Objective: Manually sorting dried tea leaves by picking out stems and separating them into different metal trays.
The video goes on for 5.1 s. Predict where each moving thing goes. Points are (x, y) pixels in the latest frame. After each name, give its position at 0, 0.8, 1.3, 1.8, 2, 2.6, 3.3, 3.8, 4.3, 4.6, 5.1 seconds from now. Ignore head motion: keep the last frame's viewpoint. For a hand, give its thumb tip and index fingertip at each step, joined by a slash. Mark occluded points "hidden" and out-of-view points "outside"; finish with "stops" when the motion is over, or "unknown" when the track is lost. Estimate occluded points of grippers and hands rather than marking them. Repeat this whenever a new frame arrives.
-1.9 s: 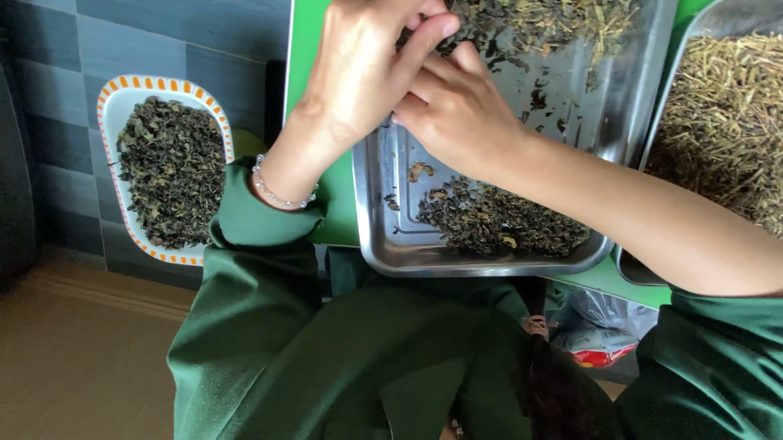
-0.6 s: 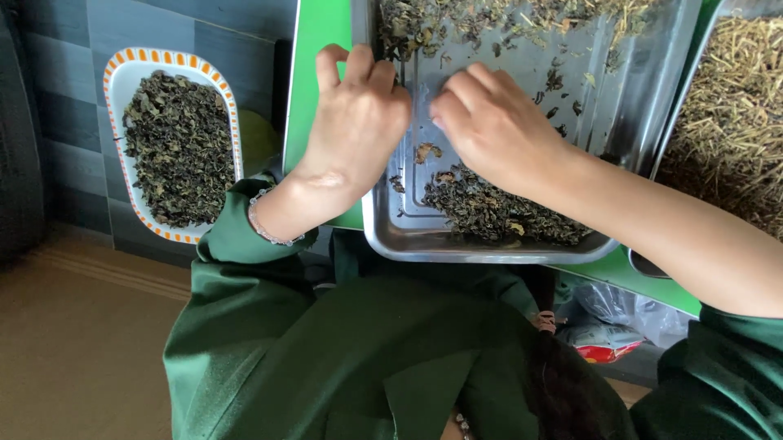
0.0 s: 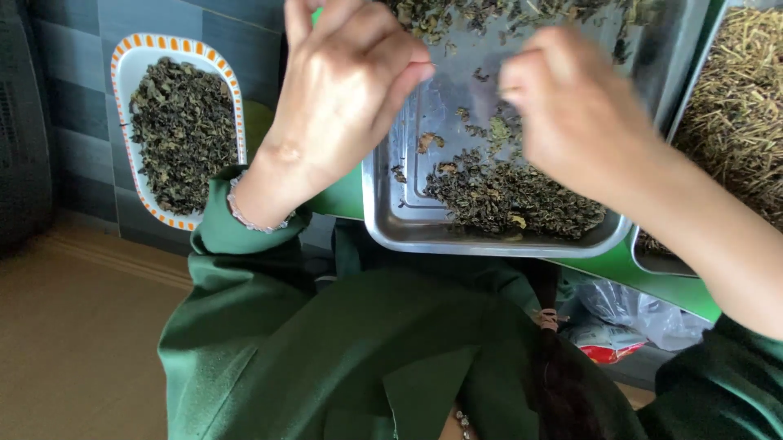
left hand: (440, 63)/(413, 62) (743, 115)/(713, 111) (432, 94)/(419, 105) (412, 94)/(409, 101) (411, 99)/(413, 86) (717, 148)/(732, 130) (709, 40)/(670, 63) (479, 66)/(509, 69) outside outside (468, 17)/(500, 20)
right hand: (529, 93)/(522, 101) (765, 147)/(777, 159) (752, 177)/(766, 172) (732, 182)/(738, 182) (729, 181)/(735, 180) (781, 238)/(754, 226) (681, 219)/(680, 194) (512, 204)/(532, 106) (484, 157)/(473, 89) (456, 126)/(435, 30) (492, 190)/(474, 99)

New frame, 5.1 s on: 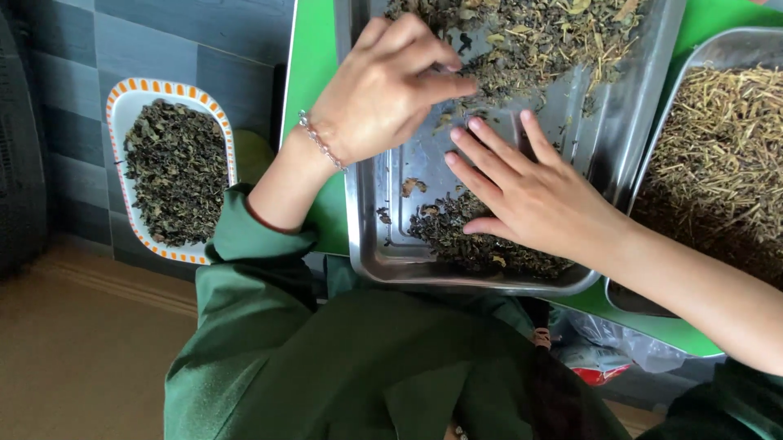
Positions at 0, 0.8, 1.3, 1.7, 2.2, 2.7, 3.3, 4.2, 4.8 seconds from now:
small dried tea stem: hidden hidden hidden hidden hidden hidden hidden (497, 147) (588, 203)
left hand: (440, 79)/(469, 84) (445, 84)/(470, 72) (441, 84)/(484, 80) (462, 100)/(485, 97) (462, 140)/(448, 136) (457, 129)/(454, 123) (480, 138)/(471, 133) (500, 155)/(484, 142) (485, 182)/(473, 173)
right hand: (468, 233)/(448, 152) (516, 164)/(501, 134) (511, 167)/(499, 135) (506, 148)/(500, 128) (506, 161)/(513, 152) (507, 164)/(510, 160) (541, 151)/(524, 127) (500, 155)/(495, 149) (606, 204)/(593, 202)

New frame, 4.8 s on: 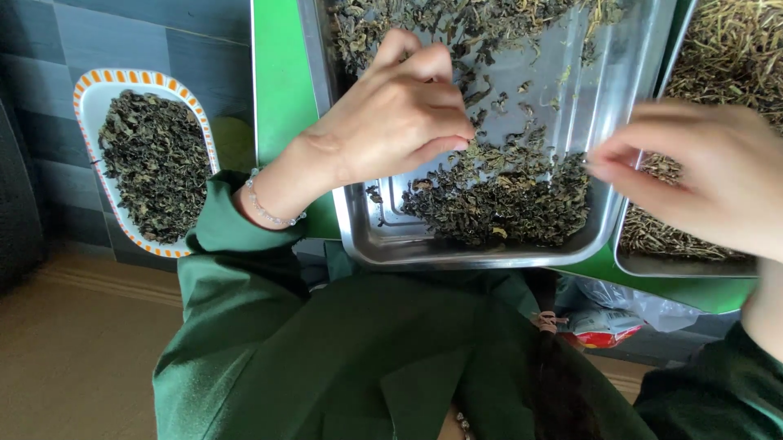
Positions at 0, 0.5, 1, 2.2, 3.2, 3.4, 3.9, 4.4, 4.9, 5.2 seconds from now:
left hand: (474, 151)/(460, 141) (441, 116)/(456, 105) (438, 106)/(427, 104) (463, 112)/(465, 82) (441, 123)/(501, 147) (452, 140)/(480, 159) (472, 127)/(469, 122) (423, 74)/(474, 63) (455, 97)/(465, 89) (444, 103)/(455, 109)
right hand: (608, 163)/(593, 162) (586, 137)/(585, 124) (504, 138)/(473, 121) (646, 139)/(650, 119) (566, 174)/(545, 147) (551, 179)/(507, 150) (548, 136)/(565, 140) (540, 109)/(516, 76) (498, 119)/(487, 100) (499, 115)/(494, 100)

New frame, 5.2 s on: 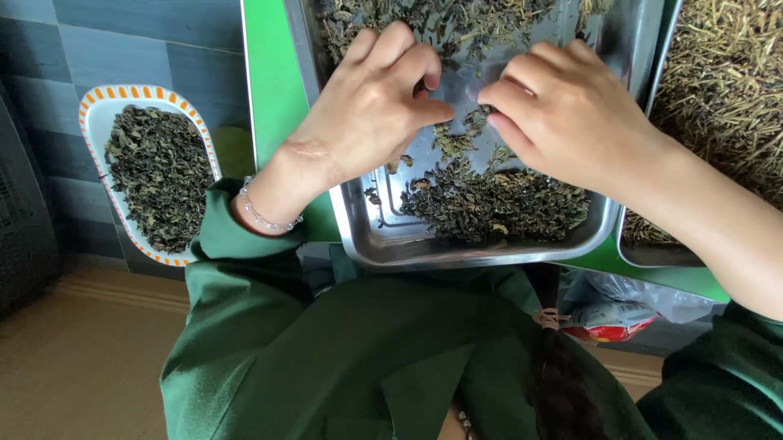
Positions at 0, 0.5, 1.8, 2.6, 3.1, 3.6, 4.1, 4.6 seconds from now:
left hand: (436, 104)/(447, 110) (435, 85)/(445, 89) (418, 62)/(398, 64) (406, 59)/(397, 58) (407, 59)/(403, 59) (410, 73)/(409, 79) (415, 72)/(437, 78) (409, 60)/(423, 63)
right hand: (493, 114)/(488, 98) (493, 112)/(500, 109) (743, 97)/(721, 62) (487, 103)/(464, 79) (483, 88)/(489, 78) (468, 82)/(478, 78) (471, 80)/(476, 74) (449, 90)/(455, 88)

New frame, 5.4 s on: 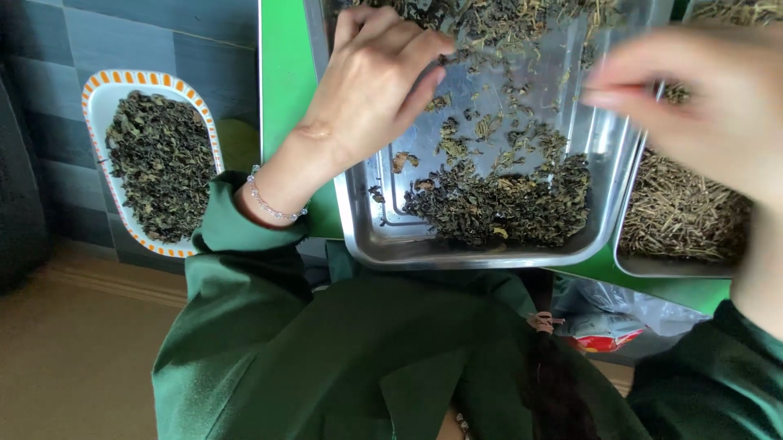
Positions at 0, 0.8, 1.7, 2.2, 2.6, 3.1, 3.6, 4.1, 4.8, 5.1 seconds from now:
small dried tea stem: hidden hidden hidden hidden (475, 97) (469, 101) (607, 85) hidden hidden hidden
left hand: (443, 68)/(445, 54) (428, 62)/(429, 62) (442, 83)/(431, 72) (432, 55)/(432, 64) (468, 79)/(456, 89) (456, 73)/(454, 87) (446, 55)/(442, 69) (447, 51)/(451, 57) (527, 107)/(508, 121) (517, 128)/(519, 107)
right hand: (596, 98)/(588, 81) (482, 80)/(485, 77) (690, 73)/(682, 86) (644, 111)/(652, 96) (483, 117)/(486, 98) (474, 111)/(477, 106) (618, 92)/(618, 87) (695, 123)/(706, 141) (521, 140)/(530, 139) (528, 135)/(539, 137)

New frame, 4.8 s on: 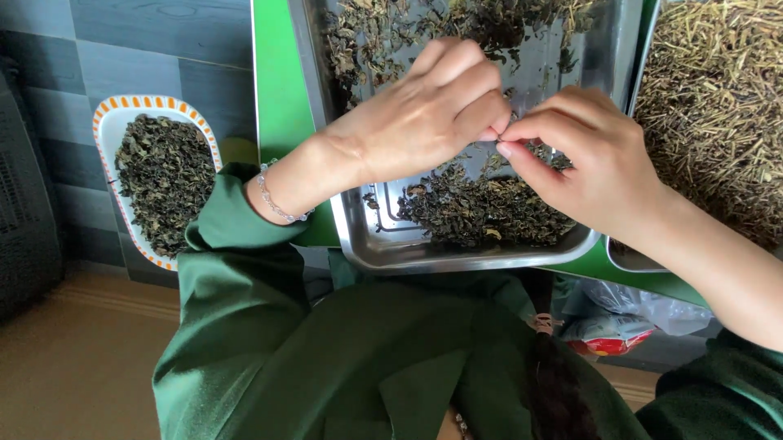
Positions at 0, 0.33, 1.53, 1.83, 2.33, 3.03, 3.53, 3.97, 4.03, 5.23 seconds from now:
left hand: (501, 111)/(483, 125) (495, 131)/(494, 111) (425, 75)/(456, 80) (440, 76)/(478, 63) (442, 90)/(471, 81) (446, 103)/(442, 106) (460, 109)/(449, 93) (466, 117)/(453, 95) (466, 111)/(450, 96) (476, 116)/(480, 102)
right hand: (500, 143)/(508, 141) (507, 138)/(518, 139) (511, 116)/(502, 58) (519, 153)/(494, 111) (510, 69)/(502, 64) (505, 56)/(519, 63) (502, 49)/(510, 60) (502, 124)/(504, 127) (504, 126)/(507, 129) (470, 91)/(477, 99)

